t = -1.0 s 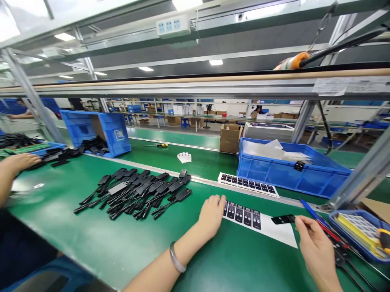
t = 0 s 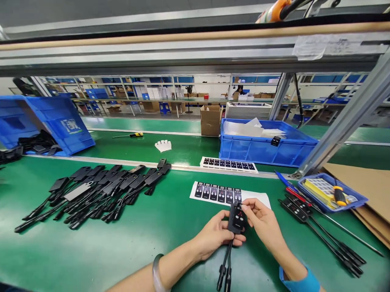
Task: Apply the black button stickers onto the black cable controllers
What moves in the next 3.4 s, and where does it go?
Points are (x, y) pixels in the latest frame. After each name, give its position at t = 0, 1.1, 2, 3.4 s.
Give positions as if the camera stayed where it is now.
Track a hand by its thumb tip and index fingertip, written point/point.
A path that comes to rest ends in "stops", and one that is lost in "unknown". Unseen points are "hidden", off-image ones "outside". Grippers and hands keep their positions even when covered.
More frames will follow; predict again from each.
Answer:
black cable controller: (236, 219) (238, 221) (233, 218) (245, 256)
black cable controller with button sticker: (294, 210) (294, 210) (294, 210) (257, 254)
left hand: (239, 238)/(236, 220) (244, 233)/(237, 222) (229, 209)/(232, 216) (244, 263)/(247, 254)
right hand: (242, 205)/(242, 206) (239, 209)/(240, 209) (228, 233)/(230, 201) (276, 252)/(274, 255)

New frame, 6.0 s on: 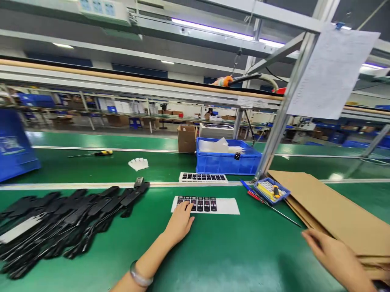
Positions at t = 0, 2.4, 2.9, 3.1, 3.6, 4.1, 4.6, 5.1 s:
black cable controller: hidden (171, 193) (206, 217) (208, 219) stops
black button sticker: (213, 204) hidden (208, 215) (209, 217) stops
left hand: (192, 217)/(196, 206) (175, 194)/(170, 186) (210, 230)/(208, 211) (212, 234)/(211, 212) (214, 231)/(213, 214) stops

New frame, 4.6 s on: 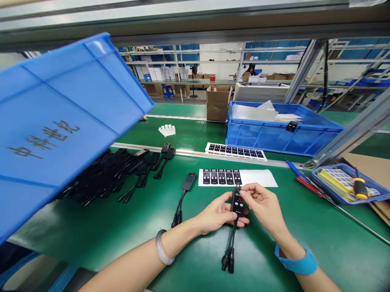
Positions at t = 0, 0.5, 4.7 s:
black cable controller: (238, 203) (238, 203) outside
left hand: (243, 217)/(243, 198) (243, 217)/(243, 198) outside

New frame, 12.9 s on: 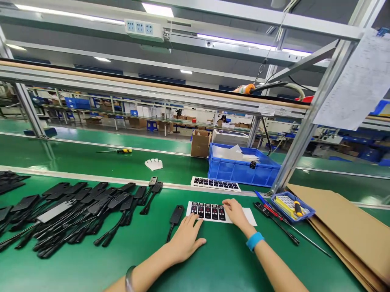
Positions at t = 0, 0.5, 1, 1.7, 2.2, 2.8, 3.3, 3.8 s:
black cable controller: (177, 215) (177, 215) (183, 211) (215, 245) (216, 246) (216, 247) (213, 244) (210, 241)
black button sticker: (222, 213) (234, 195) (227, 211) (217, 237) (217, 239) (218, 240) (214, 239) (211, 236)
right hand: (226, 206)/(223, 206) (241, 198)/(240, 200) (235, 210)/(234, 213) (219, 225)/(220, 230) (217, 226)/(219, 231) (217, 225)/(219, 231) (211, 237)/(212, 223) (214, 233)/(208, 218)

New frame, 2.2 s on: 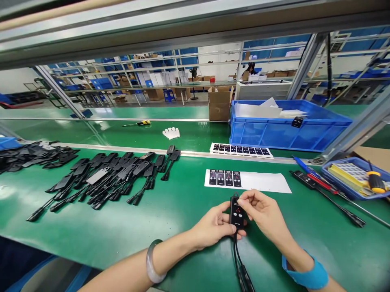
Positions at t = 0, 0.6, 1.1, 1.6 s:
black cable controller: (237, 213) (237, 213) (234, 210) (231, 206)
black button sticker: (238, 213) (239, 214) (234, 210) (231, 207)
left hand: (244, 230)/(243, 205) (243, 232)/(243, 204) (233, 207)/(241, 207) (234, 206)/(236, 200)
right hand: (238, 199)/(241, 203) (238, 198)/(241, 203) (231, 208)/(233, 192) (234, 204)/(228, 188)

